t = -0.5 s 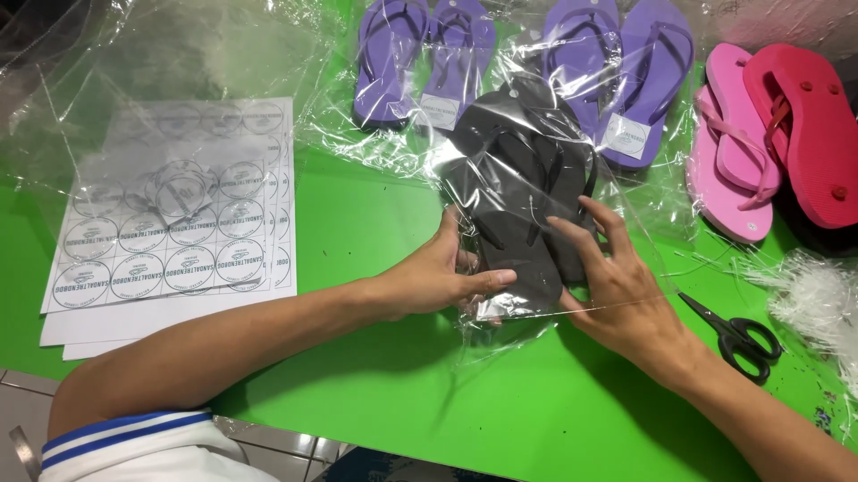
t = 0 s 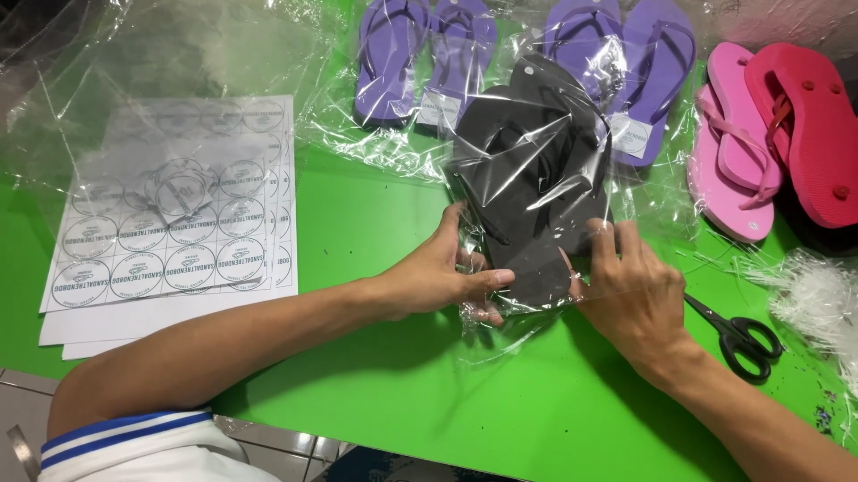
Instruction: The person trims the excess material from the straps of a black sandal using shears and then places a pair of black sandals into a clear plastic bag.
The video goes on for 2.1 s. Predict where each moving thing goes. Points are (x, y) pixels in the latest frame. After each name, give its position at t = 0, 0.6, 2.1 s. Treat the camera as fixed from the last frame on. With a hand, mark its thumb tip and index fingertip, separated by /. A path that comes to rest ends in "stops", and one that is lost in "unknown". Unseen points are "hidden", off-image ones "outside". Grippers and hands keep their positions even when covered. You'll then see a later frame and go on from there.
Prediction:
black flip-flop sandal: (512, 201) (505, 199) (468, 160)
black flip-flop sandal: (568, 154) (561, 163) (550, 160)
clear plastic bag: (543, 201) (544, 204) (518, 204)
left hand: (507, 275)/(470, 207) (504, 276)/(473, 214) (434, 183)/(420, 141)
right hand: (569, 255)/(594, 225) (536, 282)/(532, 237) (623, 251)/(633, 216)

